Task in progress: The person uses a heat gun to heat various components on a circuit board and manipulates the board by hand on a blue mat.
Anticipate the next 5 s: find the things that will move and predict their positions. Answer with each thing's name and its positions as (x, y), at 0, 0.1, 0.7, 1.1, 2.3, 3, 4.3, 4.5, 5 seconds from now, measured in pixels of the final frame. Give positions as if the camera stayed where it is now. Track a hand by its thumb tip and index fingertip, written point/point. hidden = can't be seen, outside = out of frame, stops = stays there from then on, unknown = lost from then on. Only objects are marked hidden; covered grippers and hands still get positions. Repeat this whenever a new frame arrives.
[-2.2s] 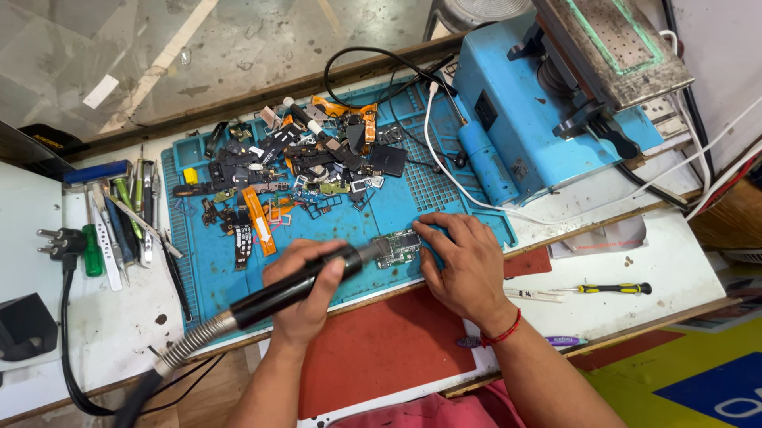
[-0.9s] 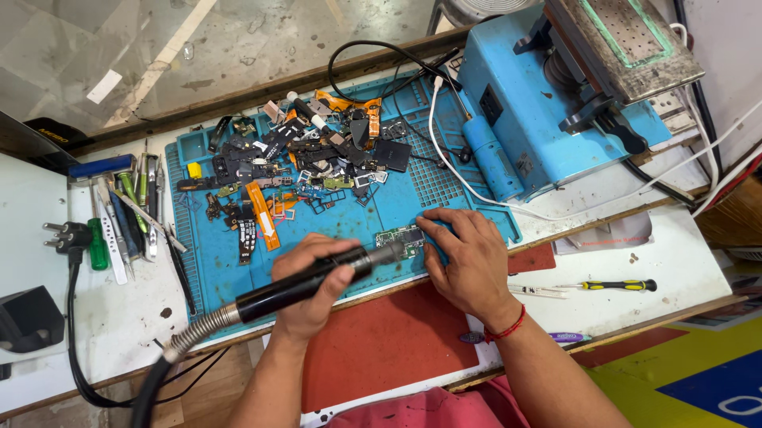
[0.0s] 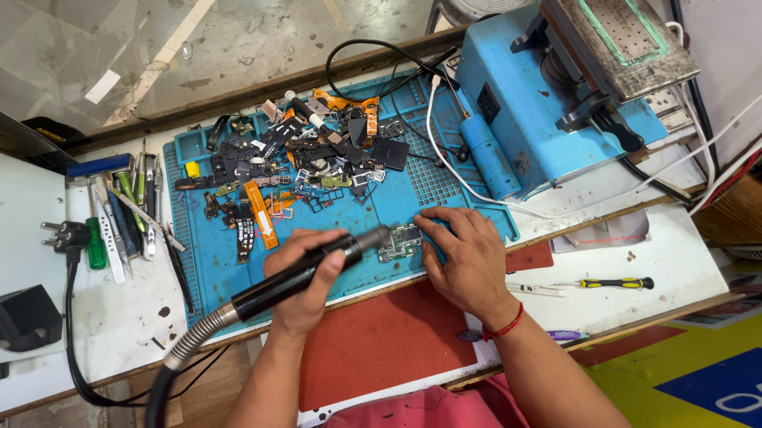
black heat gun: (298, 277) (301, 285) (304, 277) (306, 276) (290, 274) (302, 278) (286, 286) (277, 286) (292, 274)
left hand: (341, 259)/(343, 242) (343, 264)/(347, 245) (350, 263)/(348, 244) (352, 261)/(349, 242) (338, 257)/(337, 235) (349, 263)/(346, 240) (327, 260)/(326, 241) (319, 264)/(325, 252) (338, 254)/(339, 244)

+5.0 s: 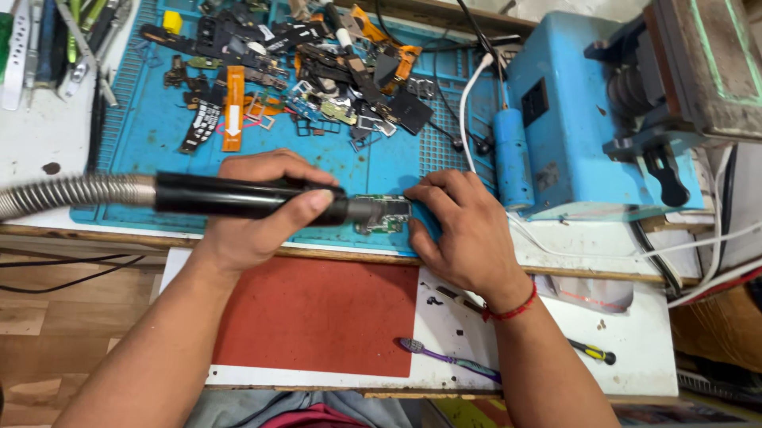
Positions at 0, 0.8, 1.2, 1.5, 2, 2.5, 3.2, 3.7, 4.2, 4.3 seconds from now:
black heat gun: (252, 200) (245, 202) (258, 224) (249, 209) (245, 208) (247, 212) (257, 201) (268, 195) (280, 210) (274, 220)
left hand: (321, 200)/(325, 188) (327, 204)/(320, 183) (333, 211)/(323, 186) (331, 201)/(323, 180) (327, 201)/(326, 178) (331, 205)/(326, 180) (336, 204)/(326, 177) (345, 203)/(334, 173) (352, 212)/(344, 180) (348, 217)/(344, 184)
right hand: (415, 224)/(411, 193) (411, 216)/(406, 186) (410, 214)/(404, 182) (411, 211)/(406, 181) (412, 210)/(406, 181) (413, 210)/(407, 178) (426, 216)/(422, 191) (421, 214)/(420, 191) stops

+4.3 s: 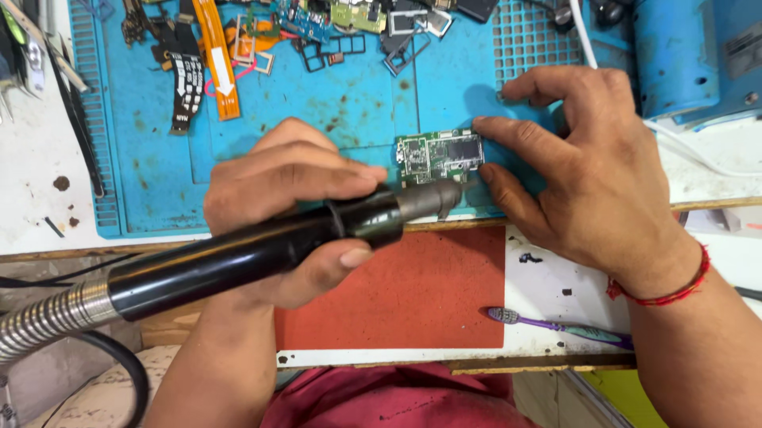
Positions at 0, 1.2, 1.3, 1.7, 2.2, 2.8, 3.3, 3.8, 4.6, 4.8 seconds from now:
black heat gun: (260, 254) (239, 219) (244, 242) (232, 220) (244, 219) (254, 244) (231, 248) (229, 253) (213, 232) (200, 254)
small green circuit board: (439, 157) (461, 158) (458, 155) (457, 166) (454, 162) (451, 157) stops
left hand: (372, 224)/(360, 163) (346, 212)/(349, 145) (344, 224)/(352, 156) (338, 204)/(344, 153) (355, 211)/(352, 152) (364, 218)/(354, 163) (353, 216)/(348, 163) (348, 213)/(341, 158) (342, 198)/(333, 140) (329, 211)/(326, 155)
right hand: (492, 165)/(484, 127) (504, 174)/(496, 119) (503, 176)/(495, 120) (501, 177)/(494, 123) (501, 173)/(493, 119) stops

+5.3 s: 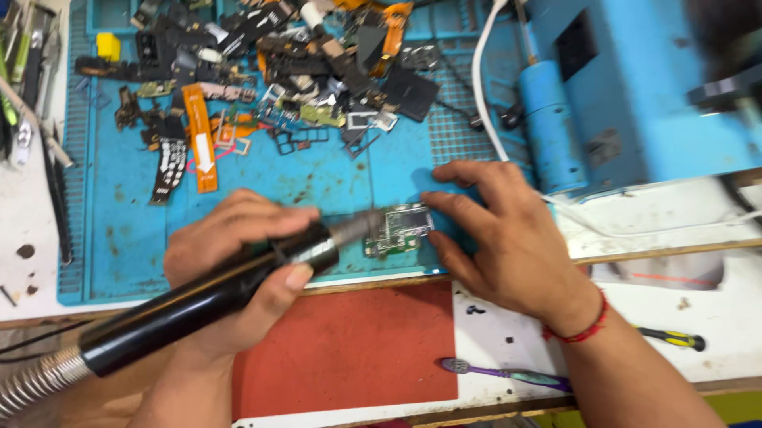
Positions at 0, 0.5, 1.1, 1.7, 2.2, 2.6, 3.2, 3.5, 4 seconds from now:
black heat gun: (214, 297) (274, 268) (265, 273) (266, 270) (270, 271) (255, 262) (242, 284) (245, 299) (220, 298)
small green circuit board: (399, 228) (416, 242) (414, 236) (408, 237) (409, 232) (409, 227) (408, 232) stops
left hand: (316, 265)/(306, 222) (300, 266)/(302, 222) (294, 266)/(299, 224) (298, 270)/(301, 225) (310, 269)/(307, 222) (296, 251)/(294, 212) (292, 267)/(290, 228) (291, 289)/(290, 236) (295, 278)/(300, 233)
right hand: (434, 235)/(428, 197) (452, 248)/(449, 207) (450, 250)/(448, 210) (445, 245)/(447, 218) (457, 232)/(462, 226) (443, 244)/(441, 201) (442, 240)/(440, 200) stops

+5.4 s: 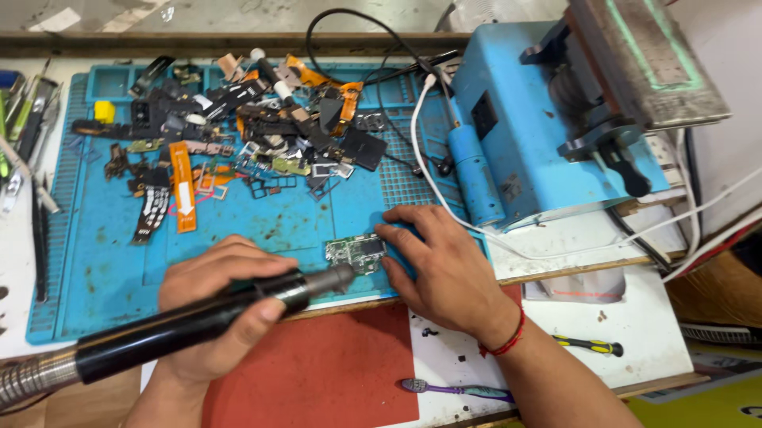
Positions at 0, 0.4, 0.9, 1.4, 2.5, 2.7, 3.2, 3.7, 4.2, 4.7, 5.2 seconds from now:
black heat gun: (198, 323) (192, 320) (191, 317) (194, 321) (209, 331) (220, 336) (220, 336) (220, 337) (220, 338) (222, 337) (204, 325)
left hand: (280, 296)/(277, 261) (273, 290)/(264, 252) (280, 299)/(276, 258) (281, 297)/(273, 253) (300, 304)/(280, 260) (308, 310)/(287, 269) (308, 310)/(288, 267) (308, 311)/(287, 266) (307, 311)/(287, 268) (308, 311)/(289, 267) (293, 301)/(281, 260)
right hand: (386, 261)/(379, 228) (386, 261)/(379, 227) (384, 258)/(377, 221) (384, 258)/(378, 222) (391, 249)/(386, 239) (389, 249)/(385, 239) (387, 247)/(386, 239) (389, 247)/(385, 240) (387, 248)/(377, 234) (387, 244)/(384, 228) (384, 261)/(374, 223)

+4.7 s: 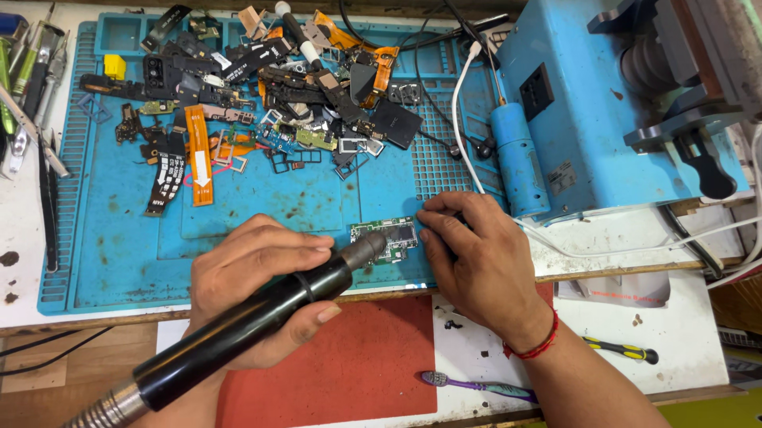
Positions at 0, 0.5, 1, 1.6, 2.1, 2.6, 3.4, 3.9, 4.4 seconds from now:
black heat gun: (248, 328) (229, 314) (229, 314) (235, 315) (208, 314) (207, 308) (198, 309) (218, 308) (224, 314)
left hand: (339, 304)/(321, 256) (324, 293)/(313, 247) (322, 289)/(309, 244) (326, 290)/(311, 243) (309, 295)/(304, 253) (304, 296)/(309, 259) (288, 294)/(298, 255) (307, 288)/(305, 247) (318, 290)/(308, 246)
right hand: (424, 234)/(421, 217) (418, 252)/(411, 211) (435, 235)/(441, 229) (434, 237)/(438, 231) (416, 255)/(412, 215) (414, 255)/(411, 217) (428, 235)/(449, 183) (398, 275)/(416, 208) (416, 266)/(410, 217)

